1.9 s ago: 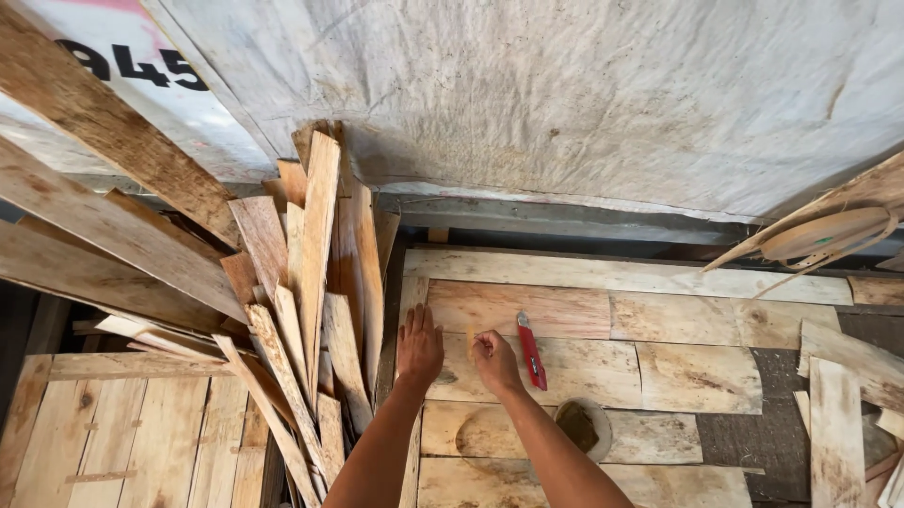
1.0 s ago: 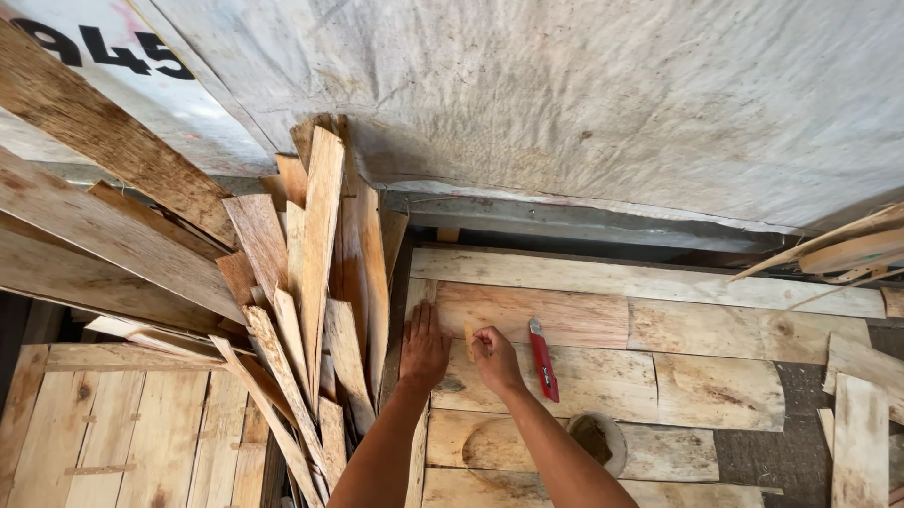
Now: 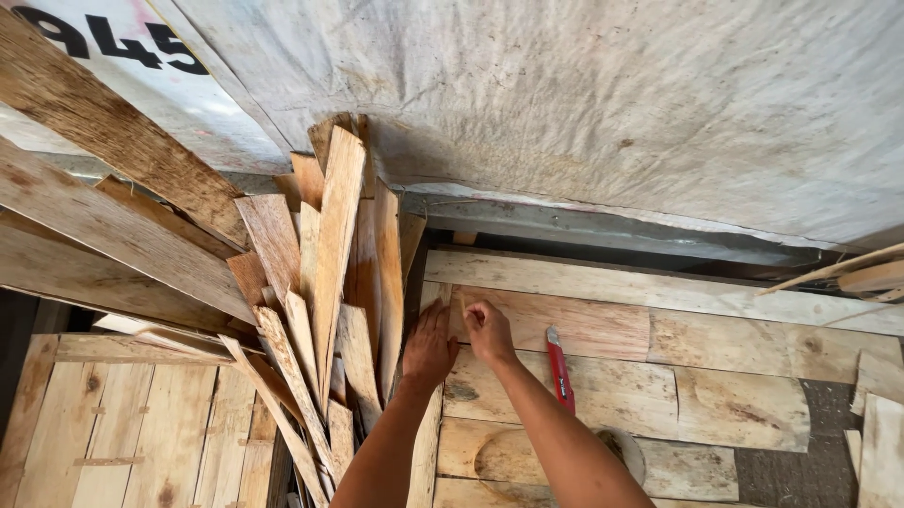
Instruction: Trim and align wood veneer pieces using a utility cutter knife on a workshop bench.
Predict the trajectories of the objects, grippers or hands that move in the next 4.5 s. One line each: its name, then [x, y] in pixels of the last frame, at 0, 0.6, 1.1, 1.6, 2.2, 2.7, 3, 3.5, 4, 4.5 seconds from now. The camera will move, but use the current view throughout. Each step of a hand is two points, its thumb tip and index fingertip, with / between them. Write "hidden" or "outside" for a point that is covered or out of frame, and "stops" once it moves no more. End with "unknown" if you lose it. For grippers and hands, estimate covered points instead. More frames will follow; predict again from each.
short brown paper tape piece: [463, 302] [439, 288] [438, 287] [439, 290] [439, 290] [439, 290] [439, 288] stops
left hand: [453, 339]/[443, 303] [453, 341]/[438, 308] [459, 344]/[438, 293] [462, 346]/[434, 286] [462, 349]/[435, 285] [462, 350]/[434, 284] [460, 349]/[434, 284] [456, 345]/[433, 299] [459, 345]/[434, 304] [455, 343]/[434, 307]
right hand: [465, 313]/[467, 313] [450, 294]/[454, 286] [441, 292]/[455, 286] [439, 289]/[457, 287] [437, 289]/[457, 285] [437, 290]/[457, 290] [447, 285]/[456, 282] [427, 282]/[451, 277] [436, 290]/[452, 283] [436, 296]/[451, 278]

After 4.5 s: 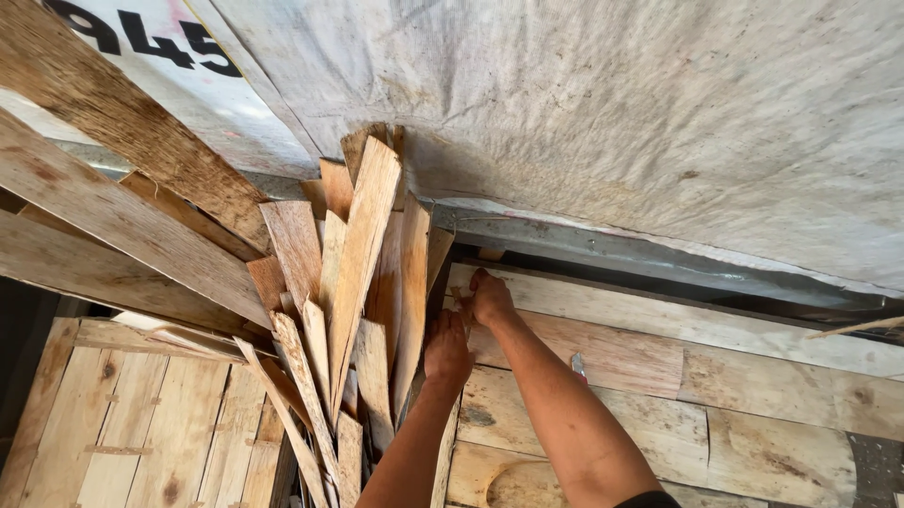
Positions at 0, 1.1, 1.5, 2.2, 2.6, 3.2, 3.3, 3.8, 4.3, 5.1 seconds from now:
left hand: [474, 357]/[455, 317] [469, 322]/[458, 328] [469, 328]/[463, 325] [465, 314]/[461, 324] [462, 309]/[458, 326] [454, 328]/[446, 307] [458, 321]/[444, 318] [456, 310]/[464, 318] [450, 311]/[458, 317] [448, 327]/[449, 326]

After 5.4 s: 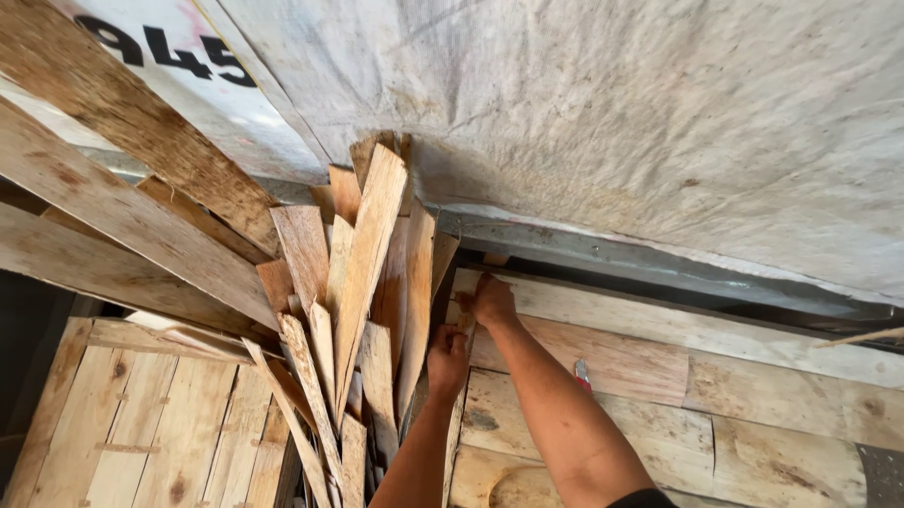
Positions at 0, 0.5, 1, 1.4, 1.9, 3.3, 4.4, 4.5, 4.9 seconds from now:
short brown paper tape piece: hidden hidden [470, 314] [489, 312] [584, 396] outside [578, 422] [548, 398] [493, 338]
left hand: [458, 335]/[458, 332] [458, 331]/[456, 331] [458, 333]/[452, 327] [459, 336]/[458, 322] [505, 386]/[503, 368] outside [475, 391]/[465, 361] [470, 383]/[461, 353] [461, 374]/[462, 346]
right hand: [453, 298]/[477, 285] [467, 321]/[465, 314] [476, 309]/[475, 306] [496, 311]/[496, 311] [583, 399]/[578, 396] outside [585, 423]/[591, 419] [555, 401]/[560, 395] [498, 340]/[501, 336]

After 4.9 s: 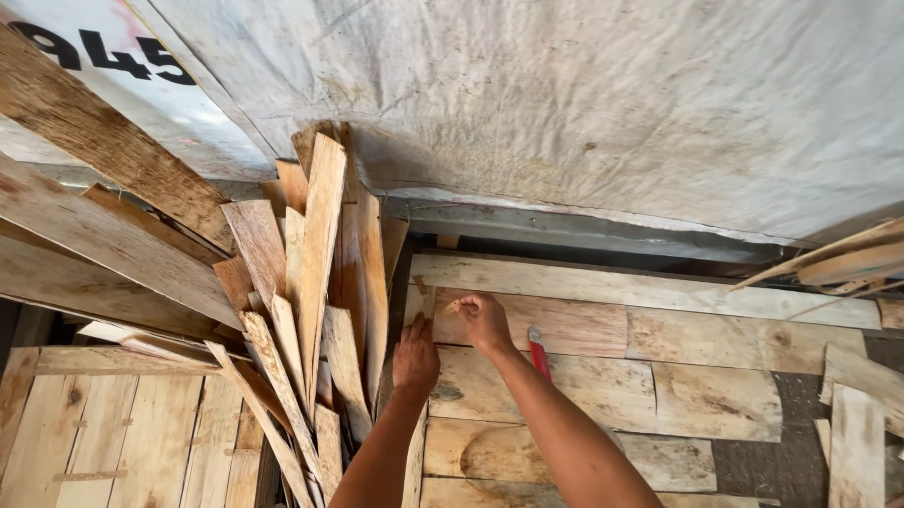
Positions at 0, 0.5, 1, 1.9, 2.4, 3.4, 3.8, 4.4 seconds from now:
short brown paper tape piece: [452, 306] [429, 286] [424, 290] stops
right hand: [457, 307]/[460, 304] [435, 283]/[439, 281] [434, 287]/[435, 287] [433, 292]/[430, 292] [434, 291]/[436, 292] [439, 280]/[442, 277] [423, 287]/[442, 275] [413, 290]/[439, 271]

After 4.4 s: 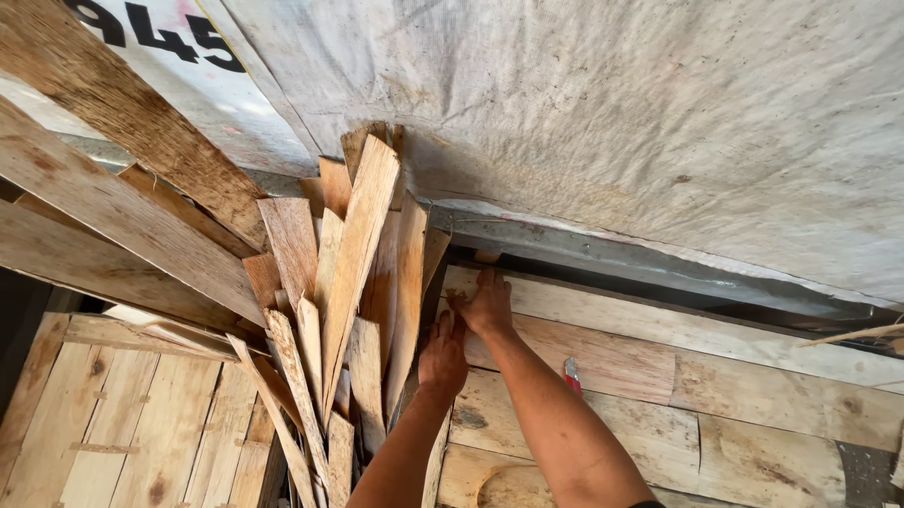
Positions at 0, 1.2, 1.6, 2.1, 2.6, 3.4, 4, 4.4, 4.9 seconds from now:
short brown paper tape piece: [455, 296] [455, 295] [459, 301] [444, 311] stops
left hand: [452, 355]/[456, 310] [453, 357]/[455, 307] [452, 360]/[455, 305] [444, 352]/[451, 312] [445, 390]/[442, 356] outside outside outside outside
right hand: [449, 296]/[478, 278] [451, 290]/[482, 279] [459, 297]/[481, 279] [484, 307]/[483, 290] [523, 387]/[520, 376] outside outside outside outside

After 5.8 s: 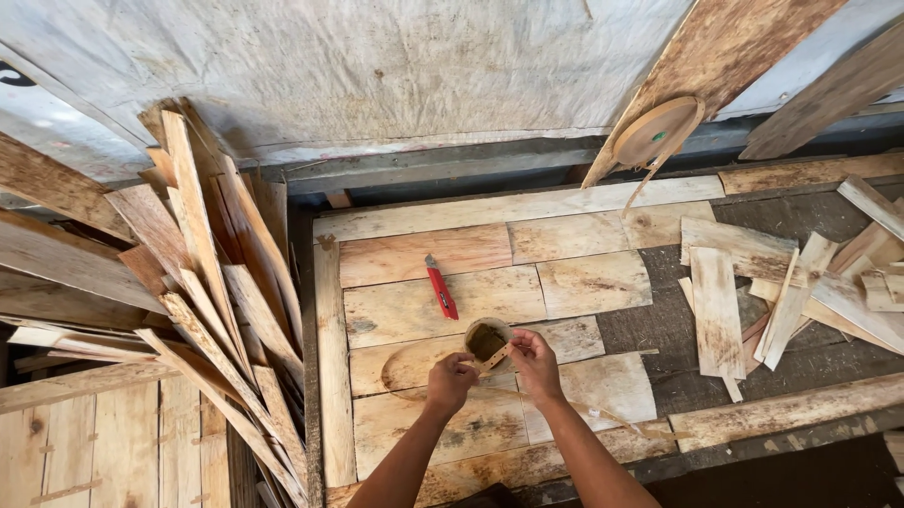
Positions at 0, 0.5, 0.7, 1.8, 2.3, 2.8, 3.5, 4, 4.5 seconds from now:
short brown paper tape piece: [493, 361] [495, 340] [495, 342] [494, 346] [494, 346] [496, 345] [486, 354] [481, 365] [480, 372]
left hand: [477, 369]/[476, 363] [479, 347]/[481, 343] [480, 345]/[479, 344] [482, 355]/[473, 338] [481, 350]/[474, 337] [485, 350]/[473, 336] [488, 359]/[472, 360] [480, 385]/[467, 373] [480, 396]/[467, 384]
right hand: [508, 346]/[511, 332] [509, 331]/[513, 319] [500, 344]/[518, 327] [486, 350]/[504, 340] [485, 347]/[505, 338] [482, 345]/[509, 337] [483, 349]/[508, 340] stops

